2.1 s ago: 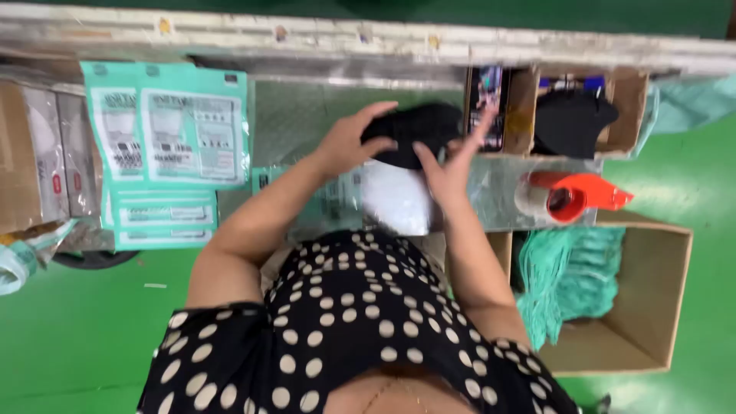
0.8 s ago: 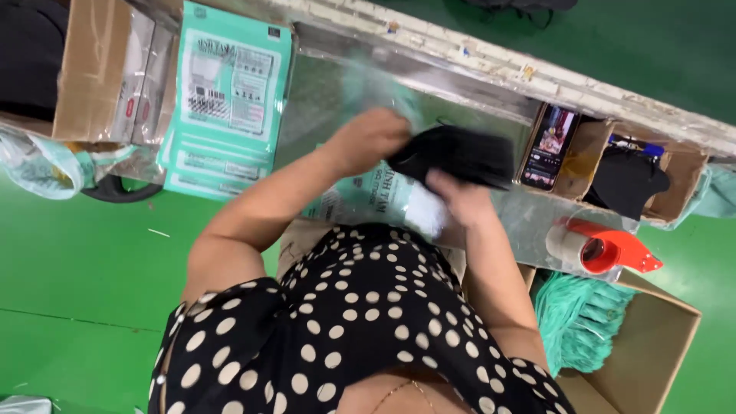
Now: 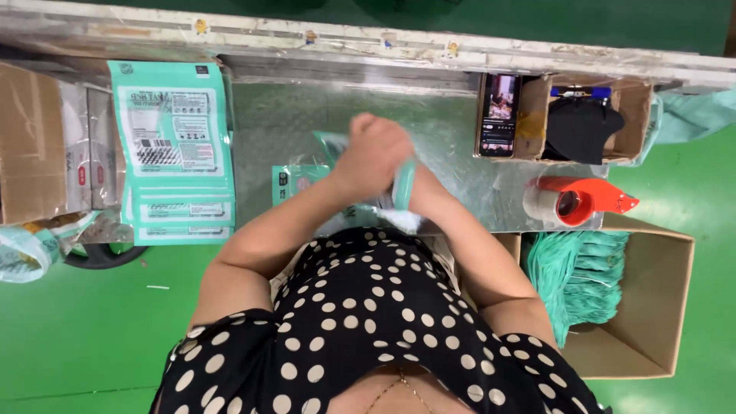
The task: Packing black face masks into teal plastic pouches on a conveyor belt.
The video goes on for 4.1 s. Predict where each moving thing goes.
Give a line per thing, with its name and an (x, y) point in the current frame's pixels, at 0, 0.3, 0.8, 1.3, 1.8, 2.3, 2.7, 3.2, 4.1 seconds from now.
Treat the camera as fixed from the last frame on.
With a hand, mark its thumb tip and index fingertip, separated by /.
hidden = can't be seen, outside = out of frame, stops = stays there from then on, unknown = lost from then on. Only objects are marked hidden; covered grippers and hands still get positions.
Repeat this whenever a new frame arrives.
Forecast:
stack of black face masks: (380, 171) (364, 182) (379, 190) (411, 178) (678, 56) hidden hidden hidden hidden
teal plastic pouch: (366, 175) (375, 178) (383, 183) (423, 171) (671, 40) hidden hidden hidden hidden
stack of black face masks: hidden hidden hidden hidden outside outside (442, 148) (446, 135) (471, 118)
left hand: (402, 159)/(407, 152) (389, 149)/(383, 140) (410, 157)/(402, 151) (441, 148)/(433, 140) (508, 17)/outside outside (421, 174)/(429, 93) (405, 161)/(407, 110) (165, 104)/(156, 89)
right hand: (386, 190)/(389, 182) (409, 177)/(416, 149) (410, 162)/(410, 159) (438, 158)/(440, 157) (574, 136)/(558, 121) (510, 164)/(527, 150) (446, 175)/(478, 136) (440, 163)/(442, 154) (494, 153)/(508, 126)

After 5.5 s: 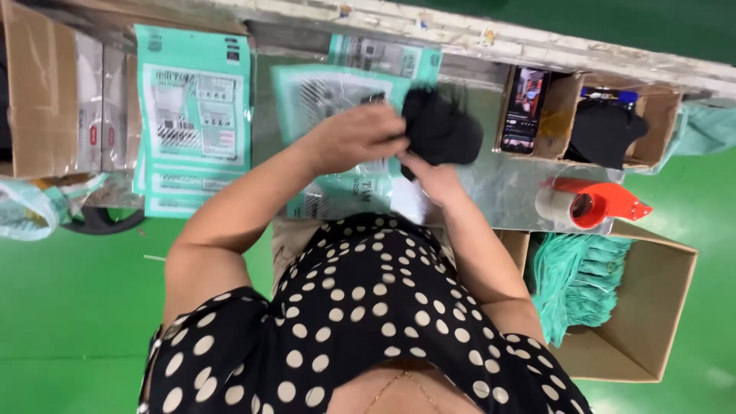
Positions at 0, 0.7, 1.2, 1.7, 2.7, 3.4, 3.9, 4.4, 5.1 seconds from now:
stack of black face masks: (442, 129) (377, 171) (397, 173) hidden hidden hidden hidden hidden hidden
teal plastic pouch: (336, 113) (378, 163) (401, 175) outside hidden hidden hidden hidden hidden
stack of black face masks: hidden hidden hidden hidden (485, 156) (496, 156) (475, 163) (418, 163) (383, 181)
teal plastic pouch: (385, 58) (385, 58) (385, 58) (385, 58) (397, 110) (424, 126) (414, 135) (380, 163) (380, 178)
left hand: (380, 154)/(397, 148) (402, 120)/(396, 113) (422, 142)/(417, 139) (494, 26)/(512, 3) (420, 100)/(422, 93) (423, 161)/(430, 159) (433, 172)/(446, 169) (426, 138)/(424, 139) (427, 151)/(419, 146)
right hand: (406, 157)/(408, 144) (407, 181)/(407, 164) (442, 158)/(442, 156) (514, 161)/(549, 143) (462, 173)/(472, 160) (472, 168)/(478, 153) (441, 179)/(445, 165) (419, 176)/(414, 155) (429, 148)/(425, 146)

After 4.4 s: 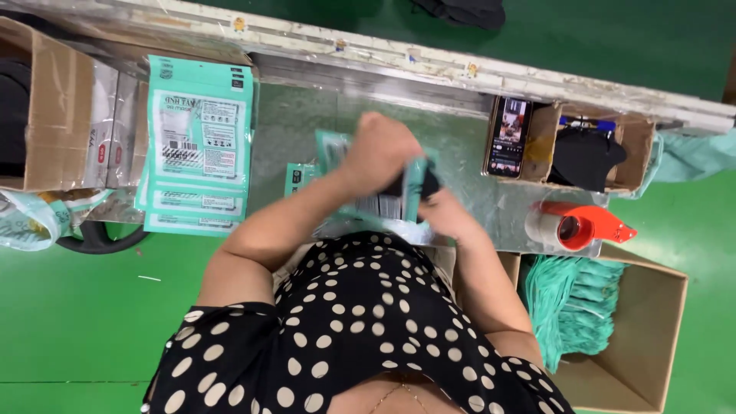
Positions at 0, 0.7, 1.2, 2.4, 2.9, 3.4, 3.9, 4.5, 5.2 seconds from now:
stack of black face masks: (412, 182) (376, 198) (394, 174) (619, 6) (619, 6) (619, 6) hidden hidden hidden
teal plastic pouch: (374, 178) (378, 193) (398, 174) outside outside outside hidden hidden hidden
stack of black face masks: hidden outside outside (388, 154) (404, 148) (414, 148) (395, 153) (350, 199) (495, 111)
teal plastic pouch: (199, 124) (199, 124) (199, 124) (199, 124) (191, 127) (312, 113) (334, 161) (352, 192) (491, 111)
left hand: (419, 158)/(417, 158) (420, 169)/(413, 165) (422, 136)/(413, 131) (382, 154)/(390, 114) (208, 90)/(196, 85) (335, 176)/(340, 171) (347, 133)/(342, 131) (383, 173)/(383, 162) (418, 59)/(419, 31)
right hand: (414, 195)/(408, 174) (423, 168)/(418, 166) (458, 163)/(456, 166) (391, 174)/(411, 133) (409, 162)/(407, 148) (395, 163)/(398, 152) (396, 171)/(392, 155) (390, 176)/(391, 169) (496, 152)/(489, 152)

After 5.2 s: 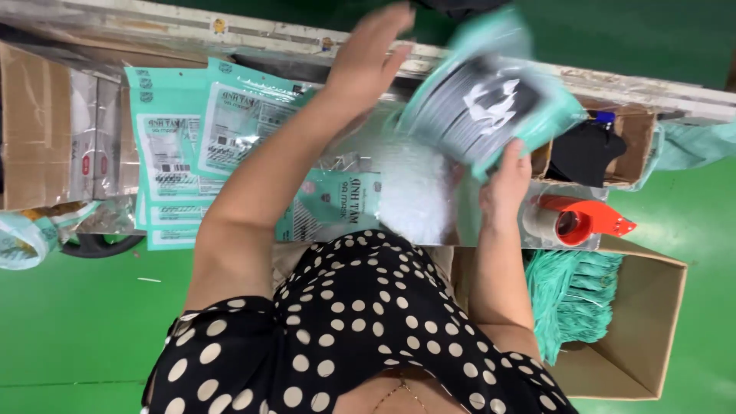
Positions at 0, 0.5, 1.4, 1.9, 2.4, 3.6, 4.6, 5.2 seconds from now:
stack of black face masks: (492, 101) (633, 16) (633, 16) (633, 16) (633, 16) (633, 16) (633, 16) hidden
teal plastic pouch: (489, 101) (639, 18) (639, 18) (639, 18) (639, 18) (639, 18) (639, 18) hidden
stack of black face masks: (460, 6) (485, 5) (481, 172) (449, 124) (406, 148) (427, 130) (378, 175) (353, 194)
teal plastic pouch: (247, 121) (247, 121) (247, 121) (247, 121) (247, 121) (334, 100) (354, 165) (356, 187)
left hand: (414, 52)/(413, 23) (453, 45)/(477, 22) (369, 126)/(364, 84) (368, 158)/(367, 90) (388, 165)/(388, 100) (365, 147)/(367, 135) (383, 142)/(383, 139) (382, 157)/(378, 149)
right hand: (495, 143)/(487, 143) (483, 155)/(516, 141) (469, 172)/(505, 120) (445, 156)/(495, 121) (404, 171)/(414, 142) (412, 164)/(408, 146) (382, 186)/(382, 172) (395, 159)/(394, 155)

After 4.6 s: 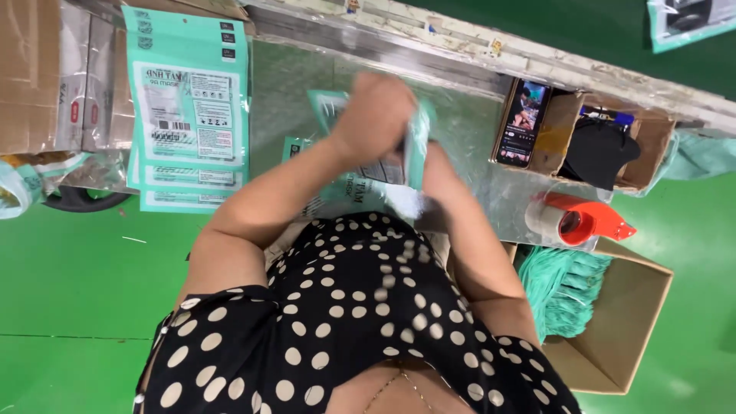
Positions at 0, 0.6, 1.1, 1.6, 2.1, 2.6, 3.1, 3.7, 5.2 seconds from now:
stack of black face masks: (393, 155) (368, 171) (580, 43) outside stops
teal plastic pouch: (374, 140) (368, 165) (564, 18) outside stops
stack of black face masks: hidden hidden hidden (465, 136) (407, 120) (400, 104) (471, 109) (413, 129) (377, 137)
teal plastic pouch: (187, 90) (187, 90) (187, 90) (187, 90) (187, 90) (187, 90) (187, 90) (187, 90) (327, 137)
left hand: (407, 120)/(406, 116) (403, 135)/(399, 127) unknown
right hand: (394, 168)/(395, 153) (413, 141)/(412, 136) (516, 113)/(503, 99) (466, 127)/(478, 98) (402, 140)/(426, 104) (422, 135)/(440, 120) (478, 138)/(528, 82) (426, 138)/(425, 115) (378, 158)/(378, 132)

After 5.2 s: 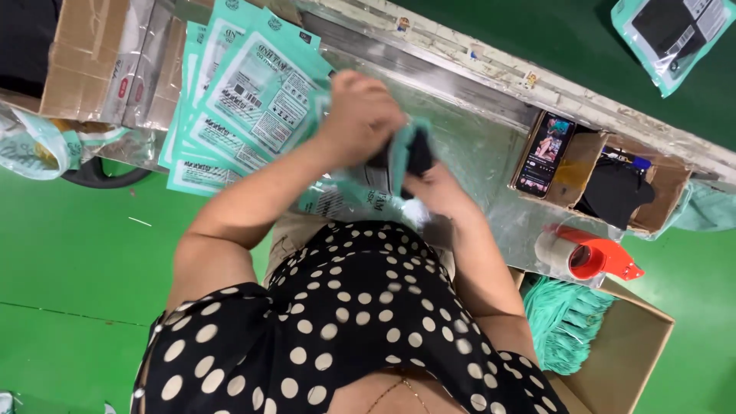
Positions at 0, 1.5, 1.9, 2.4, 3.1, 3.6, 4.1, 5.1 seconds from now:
stack of black face masks: (408, 155) (365, 166) (390, 145) (709, 47) stops
teal plastic pouch: (370, 149) (355, 173) (379, 151) (708, 49) stops
stack of black face masks: hidden outside outside outside (420, 144) (466, 133) (452, 166) (413, 170)
teal plastic pouch: (267, 90) (267, 90) (267, 90) (267, 90) (267, 90) (273, 92) (333, 92) (391, 170)
left hand: (402, 122)/(399, 125) (403, 129)/(397, 121) (412, 104)/(410, 83) outside (409, 158)/(421, 101) (304, 73)/(300, 53) (367, 125)/(369, 116) (414, 145)/(416, 143)
right hand: (398, 175)/(401, 152) (436, 159)/(443, 164) (465, 153)/(470, 159) (491, 161)/(506, 146) (421, 169)/(440, 135) (472, 166)/(537, 114) (443, 171)/(441, 145) (403, 196)/(402, 180)

